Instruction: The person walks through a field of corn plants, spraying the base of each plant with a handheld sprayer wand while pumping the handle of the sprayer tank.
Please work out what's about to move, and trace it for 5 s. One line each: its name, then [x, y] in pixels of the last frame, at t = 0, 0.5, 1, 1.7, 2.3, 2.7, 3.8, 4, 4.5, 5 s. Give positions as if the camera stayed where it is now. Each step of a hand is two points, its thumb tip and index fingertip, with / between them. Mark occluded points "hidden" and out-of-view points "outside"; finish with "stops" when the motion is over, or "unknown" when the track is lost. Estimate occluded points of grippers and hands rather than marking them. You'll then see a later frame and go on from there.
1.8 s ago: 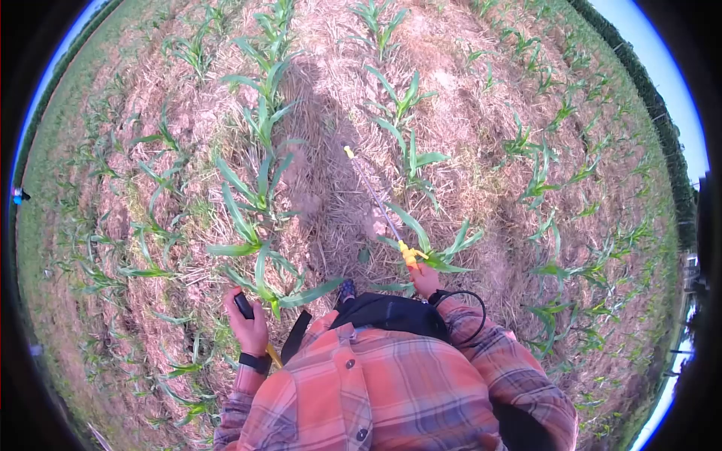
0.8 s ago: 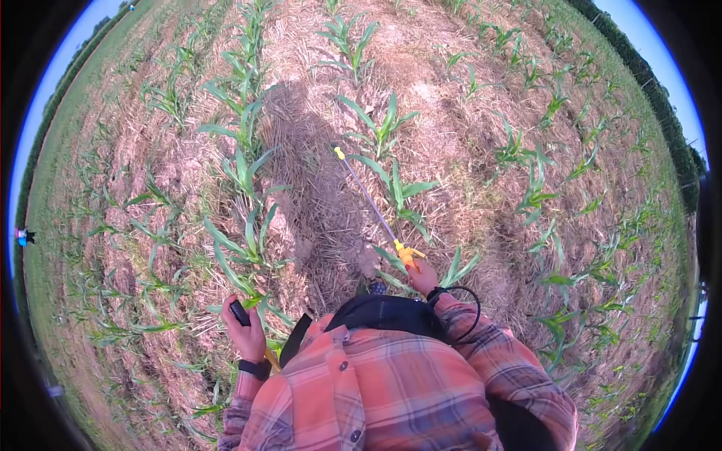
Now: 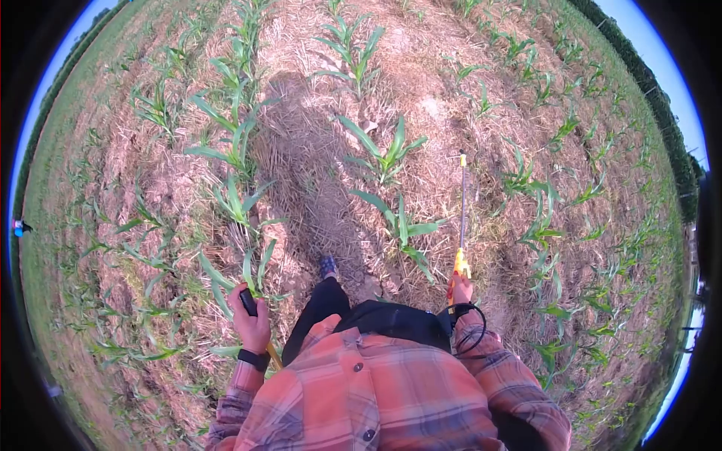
sprayer wand with yellow nozzle and orange trigger: [463, 220] [334, 170] [277, 181] [377, 81] [377, 49] [335, 33] [322, 19] [353, 15] [344, 7] [269, 8]
yellow pump lever with black grip: [248, 302] [203, 232] [189, 194] [223, 82] [209, 67] [193, 64] [227, 6] outside [236, 4] outside
left hand: [256, 302]/[242, 288] [213, 231]/[202, 218] [200, 193]/[189, 182] [232, 83]/[224, 72] [216, 65]/[210, 62] [199, 62]/[194, 59] [231, 6]/[229, 4] [234, 1]/outside [240, 4]/[239, 2] outside
right hand: [456, 272]/[452, 277] [369, 219]/[372, 226] [334, 195]/[340, 195] [396, 116]/[395, 123] [383, 74]/[382, 82] [344, 54]/[344, 59] [333, 33]/[334, 37] [355, 30]/[354, 34] [344, 20]/[343, 23] [289, 8]/[292, 11]

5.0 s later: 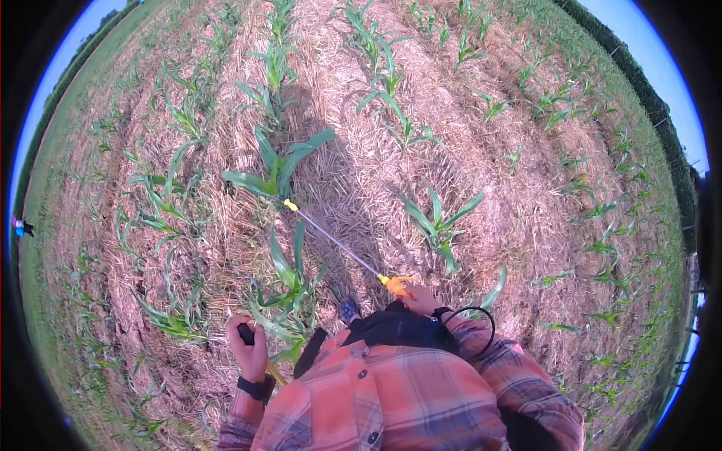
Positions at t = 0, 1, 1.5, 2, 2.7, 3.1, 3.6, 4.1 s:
sprayer wand with yellow nozzle and orange trigger: [347, 251] [461, 157] [443, 139] [327, 118] [352, 89] [415, 71] [419, 62] [340, 51]
yellow pump lever with black grip: [246, 334] [291, 179] [297, 140] [258, 102] [275, 79] [293, 38] [303, 33] [281, 23]
left hand: [259, 330]/[249, 321] [303, 179]/[292, 163] [303, 142]/[300, 133] [264, 102]/[261, 95] [280, 80]/[277, 75] [299, 40]/[296, 35] [306, 34]/[304, 29] [285, 24]/[284, 21]
right hand: [401, 295]/[405, 297] [465, 201]/[463, 209] [448, 175]/[446, 182] [370, 138]/[374, 144] [383, 110]/[388, 116] [422, 95]/[421, 100] [422, 83]/[421, 88] [368, 61]/[374, 67]

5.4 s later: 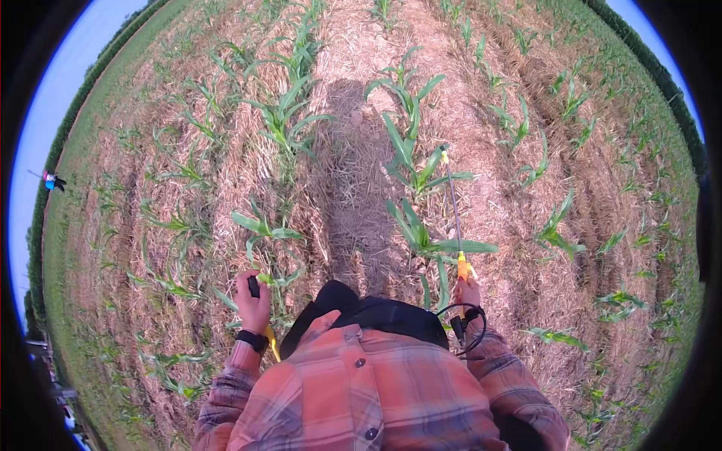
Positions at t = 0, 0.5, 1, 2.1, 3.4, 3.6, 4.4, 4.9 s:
sprayer wand with yellow nozzle and orange trigger: [456, 219] [459, 187] [341, 160] [418, 94] [328, 59] [335, 57] [411, 23] [392, 16]
yellow pump lever with black grip: [254, 286] [250, 224] [235, 182] [287, 81] [280, 38] [283, 31] [306, 5] [293, 4]
left hand: [261, 285]/[256, 276] [258, 222]/[253, 213] [243, 181]/[239, 173] [294, 82]/[291, 77] [284, 39]/[282, 35] [287, 32]/[285, 29] [309, 6]/[307, 3] [296, 5]/[295, 2]
right hand: [460, 278]/[459, 284] [457, 235]/[454, 245] [376, 196]/[382, 202] [435, 125]/[436, 132] [361, 59]/[366, 63] [367, 60]/[371, 63] [413, 37]/[413, 41] [393, 26]/[392, 29]

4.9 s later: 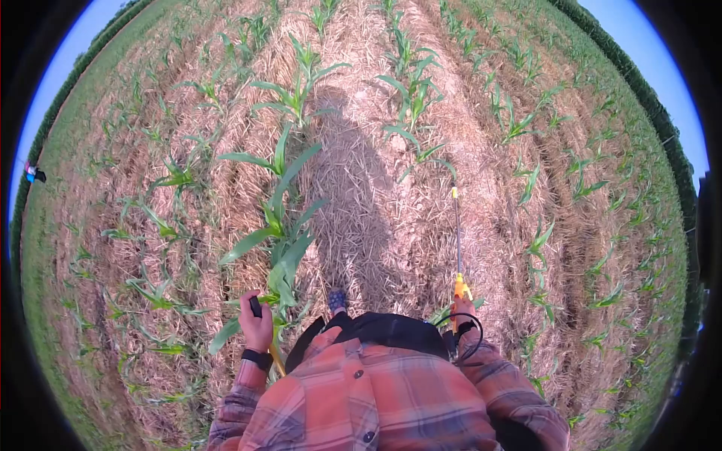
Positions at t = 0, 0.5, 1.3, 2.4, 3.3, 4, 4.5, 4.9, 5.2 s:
sprayer wand with yellow nozzle and orange trigger: [458, 246] [338, 224] [409, 154] [380, 93] [386, 75] [418, 52] [352, 36] [336, 29] [364, 29]
yellow pump lever with black grip: [255, 307] [233, 253] [285, 137] [266, 82] [299, 30] [303, 22] [293, 16] [297, 8] [312, 2]
left hand: [264, 307]/[259, 296] [242, 252]/[237, 242] [291, 139]/[288, 130] [272, 83]/[270, 78] [303, 31]/[302, 27] [306, 23]/[305, 20] [297, 17]/[296, 14] [301, 9]/[300, 7] [314, 3]/[313, 1]
right hand: [456, 295]/[454, 301] [383, 265]/[388, 269] [427, 195]/[430, 202] [393, 121]/[393, 125] [400, 93]/[402, 99] [415, 68]/[414, 71] [367, 47]/[370, 51] [357, 35]/[361, 40] [380, 38]/[382, 42]

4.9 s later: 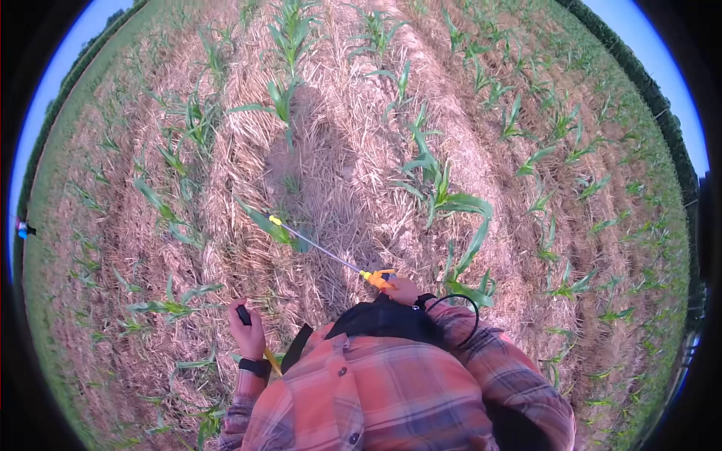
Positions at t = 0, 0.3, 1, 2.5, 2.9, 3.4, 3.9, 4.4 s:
sprayer wand with yellow nozzle and orange trigger: [333, 256] [381, 220] [494, 171] [354, 98] [406, 71] [432, 57] [359, 45] [324, 44]
yellow pump lever with black grip: [244, 315] [265, 276] [297, 210] [278, 76] [300, 47] [304, 37] [285, 19] [283, 13]
left hand: [255, 313]/[248, 305] [273, 274]/[266, 264] [306, 211]/[299, 199] [283, 77]/[280, 72] [305, 49]/[303, 45] [308, 38]/[306, 34] [289, 20]/[288, 17] [287, 14]/[285, 12]
right hand: [382, 289]/[388, 291] [418, 260]/[422, 264] [489, 211]/[487, 216] [389, 111]/[394, 116] [423, 90]/[426, 95] [436, 75]/[436, 79] [378, 55]/[381, 60] [356, 43]/[360, 47]

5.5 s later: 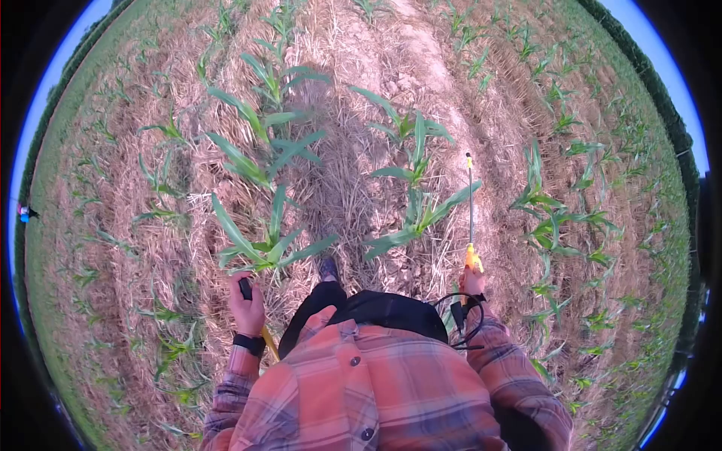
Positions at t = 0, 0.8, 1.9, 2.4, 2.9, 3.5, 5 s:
sprayer wand with yellow nozzle and orange trigger: [472, 218] [302, 196] [440, 93] [366, 79] [314, 81] [379, 43] [313, 20]
yellow pump lever with black grip: [245, 289] [189, 212] [224, 75] [253, 68] [227, 42] [283, 10] outside
left hand: [255, 286]/[248, 277] [200, 208]/[194, 200] [232, 74]/[228, 69] [257, 68]/[255, 63] [236, 42]/[232, 38] [288, 10]/[286, 7] outside
right hand: [467, 265]/[463, 272] [353, 217]/[363, 219] [439, 125]/[439, 131] [385, 102]/[389, 108] [352, 85]/[359, 90] [395, 60]/[398, 65] [346, 16]/[349, 19]

